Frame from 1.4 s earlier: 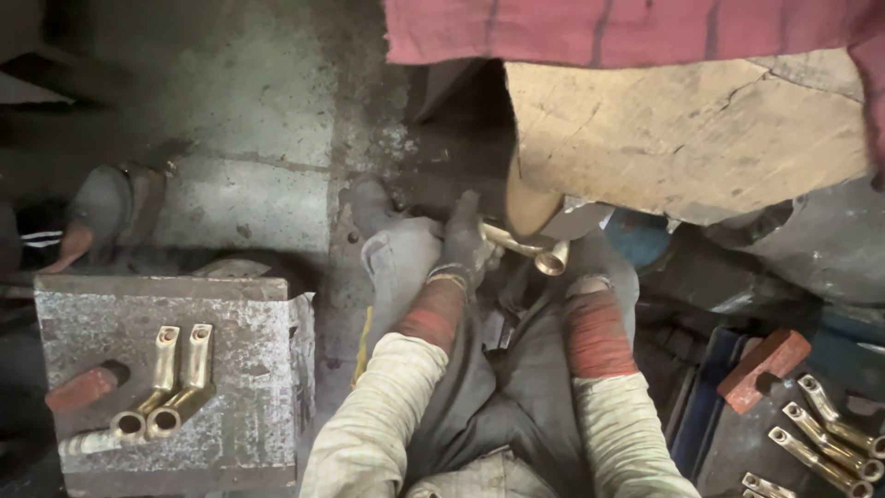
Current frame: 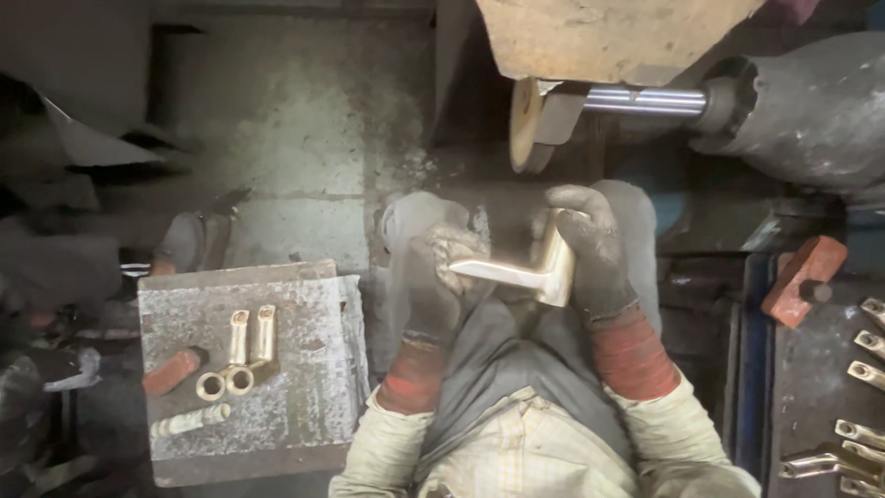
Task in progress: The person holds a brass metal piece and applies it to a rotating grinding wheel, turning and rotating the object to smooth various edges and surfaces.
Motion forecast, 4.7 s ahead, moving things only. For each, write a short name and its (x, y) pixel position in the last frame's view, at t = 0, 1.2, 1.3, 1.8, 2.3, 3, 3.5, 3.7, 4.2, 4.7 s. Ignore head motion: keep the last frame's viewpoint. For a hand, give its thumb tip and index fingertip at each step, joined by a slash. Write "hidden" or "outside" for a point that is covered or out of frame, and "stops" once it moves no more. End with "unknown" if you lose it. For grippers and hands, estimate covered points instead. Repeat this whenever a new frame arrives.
brass angled tap piece: (532, 274) (572, 247) (572, 234) (550, 209) (529, 212) (503, 201) (528, 237) (528, 235) (513, 221) (507, 211)
left hand: (411, 238)/(464, 249) (477, 197)/(511, 215) (481, 172)/(514, 197) (474, 168)/(519, 193) (467, 170)/(499, 199) (444, 163)/(483, 190) (476, 155)/(511, 191) (478, 164)/(518, 199) (460, 175)/(489, 184) (452, 178)/(460, 180)
right hand: (563, 217)/(555, 197) (618, 193)/(602, 176) (610, 187)/(600, 173) (583, 172)/(575, 176) (551, 190)/(548, 183) (531, 174)/(528, 173) (572, 229)/(561, 224) (569, 218)/(555, 220) (538, 190)/(536, 197) (517, 184)/(513, 191)

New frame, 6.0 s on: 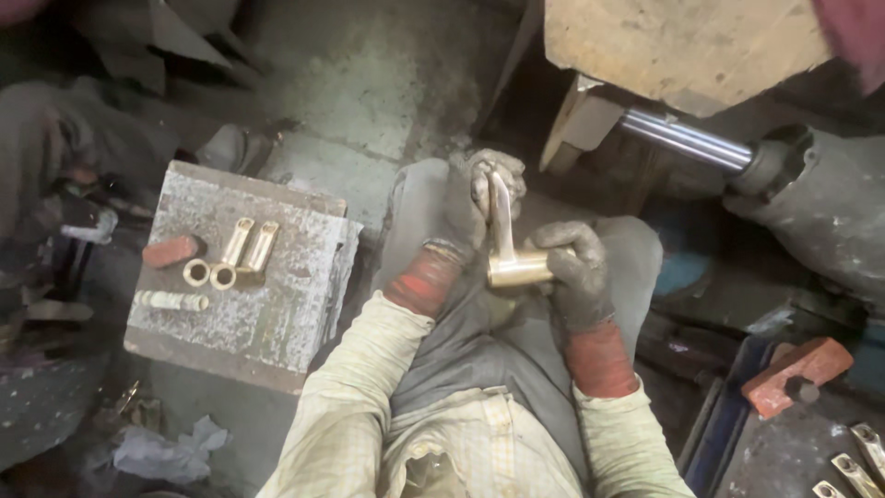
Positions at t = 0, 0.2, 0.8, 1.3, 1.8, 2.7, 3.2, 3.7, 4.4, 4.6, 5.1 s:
brass angled tap piece: (507, 246) (503, 249) (515, 242) (535, 235) (530, 212) (554, 273) (591, 268) (488, 249) (494, 217) (509, 218) (532, 214)
small dark polishing compound lump: (805, 391) (805, 391) (805, 391) (805, 391) (805, 391) (805, 391) (805, 391) (805, 391) (790, 364) (744, 319) (578, 249)
left hand: (456, 151)/(512, 170) (452, 149)/(505, 168) (485, 141)/(524, 176) (509, 167)/(518, 191) (492, 172)/(509, 176) (561, 176)/(561, 179) (541, 266)/(547, 222) (520, 256)/(513, 235) (531, 240)/(522, 219) (529, 241)/(521, 217) (516, 221)/(504, 194)
right hand: (554, 256)/(545, 242) (552, 257)/(541, 241) (553, 248)/(552, 240) (564, 222)/(549, 212) (546, 188)/(543, 180) (505, 312)/(505, 274) (527, 272)/(551, 225) (650, 302)/(680, 288) (790, 370)/(800, 366) (729, 319)/(736, 320) (561, 252)/(572, 234)

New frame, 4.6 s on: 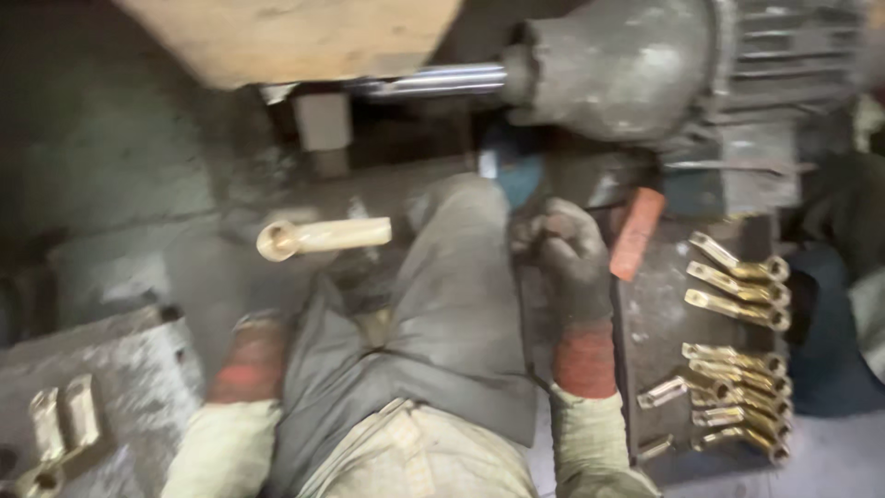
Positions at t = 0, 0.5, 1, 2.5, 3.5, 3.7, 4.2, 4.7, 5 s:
brass angled tap piece: (319, 237) (345, 216) (329, 201) (319, 222) (367, 257) (353, 229) (351, 199) (354, 200) (347, 201)
small dark polishing compound lump: (556, 224) (394, 233) hidden hidden (661, 269) stops
left hand: (351, 248)/(334, 226) (334, 231)/(307, 210) (317, 220)/(303, 198) (337, 246)/(329, 254) (361, 269)/(337, 239) (346, 249)/(322, 226) (343, 224)/(340, 214) (342, 226)/(326, 215) (329, 223)/(324, 208)
right hand: (541, 234)/(548, 232) (377, 248)/(379, 224) (320, 209)/(345, 210) (614, 267)/(647, 255) (389, 286)/(390, 242) (372, 256)/(365, 222) (369, 214)/(368, 198) stops

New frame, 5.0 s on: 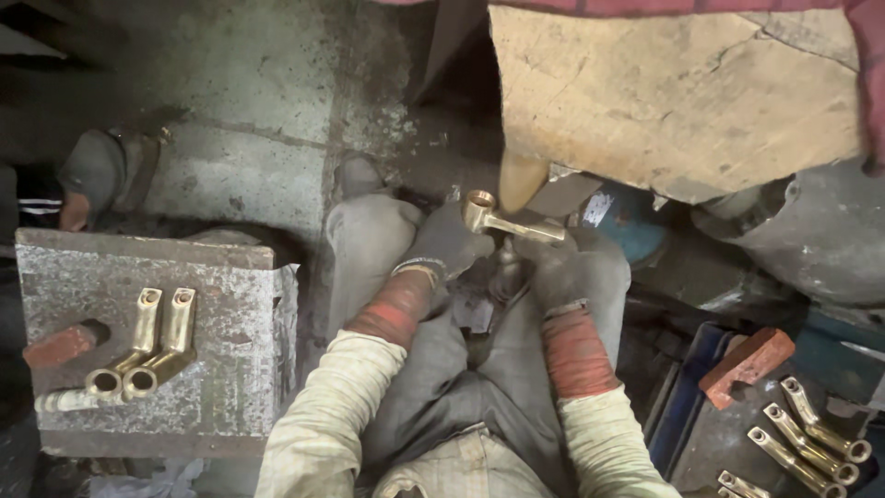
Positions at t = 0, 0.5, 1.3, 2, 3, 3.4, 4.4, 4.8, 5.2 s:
brass angled tap piece: (506, 223) (492, 218) (480, 226) (543, 283) (506, 229) (488, 221) (486, 217) (477, 204) (522, 309)
left hand: (488, 243)/(480, 219) (482, 238)/(476, 223) (472, 253)/(462, 232) (534, 276)/(530, 244) (498, 237)/(487, 222) (485, 225)/(466, 204) (479, 221)/(469, 205) (473, 217)/(466, 205) (496, 287)/(494, 264)
right hand: (520, 239)/(519, 229) (507, 233)/(501, 234) (496, 243)/(491, 251) (542, 333)/(565, 303) (503, 249)/(501, 238) (496, 248)/(491, 249) (494, 241)/(486, 241) (488, 232)/(475, 231) (546, 357)/(530, 318)

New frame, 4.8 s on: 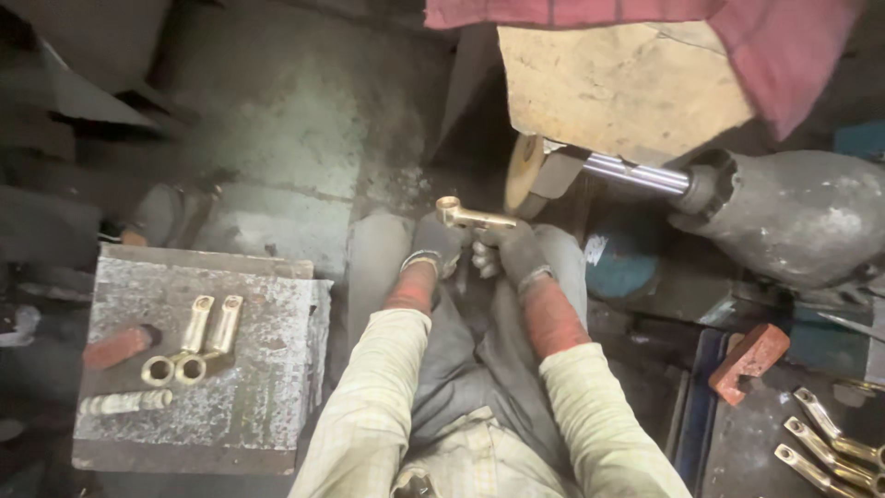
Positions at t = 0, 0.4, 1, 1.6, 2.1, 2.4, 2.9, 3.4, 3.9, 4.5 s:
brass angled tap piece: (472, 216) (513, 276) (539, 310) (499, 248) (489, 232) (501, 236) (473, 238) (472, 237) (512, 237) (643, 309)
left hand: (469, 232)/(462, 224) (490, 269)/(487, 246) (511, 306)/(512, 276) (484, 258)/(473, 246) (473, 249)/(461, 236) (488, 253)/(483, 232) (471, 266)/(450, 242) (472, 263)/(454, 250) (513, 264)/(490, 251) (517, 325)/(510, 277)
right hand: (481, 231)/(471, 233) (534, 305)/(519, 275) (560, 325)/(553, 290) (518, 257)/(499, 248) (505, 238)/(490, 230) (512, 241)/(504, 235) (495, 244)/(481, 241) (491, 247)/(481, 245) (530, 246)/(515, 241) (616, 361)/(616, 314)

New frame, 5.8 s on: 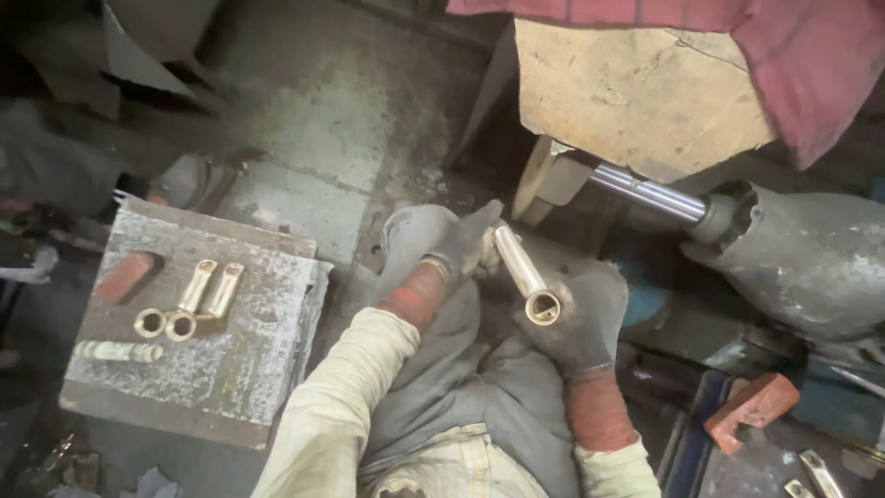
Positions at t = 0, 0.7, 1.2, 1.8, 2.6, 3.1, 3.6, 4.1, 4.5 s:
brass angled tap piece: (526, 275) (524, 265) (513, 260) (526, 267) (522, 260) (521, 251) (524, 257) (517, 246) (506, 240)
left hand: (496, 200)/(511, 239) (488, 219)/(515, 245) (475, 211)/(497, 240) (489, 216)/(512, 230) (489, 210)/(511, 231) (460, 192)/(486, 216) (475, 205)/(495, 241) (485, 205)/(495, 234) (470, 205)/(480, 223)
right hand: (526, 312)/(547, 301) (501, 279)/(520, 255) (491, 277)/(511, 251) (503, 288)/(519, 269) (501, 283)/(519, 260) (522, 304)/(532, 276) (532, 295)/(541, 267) (514, 274)/(521, 251) (501, 252)/(499, 238)

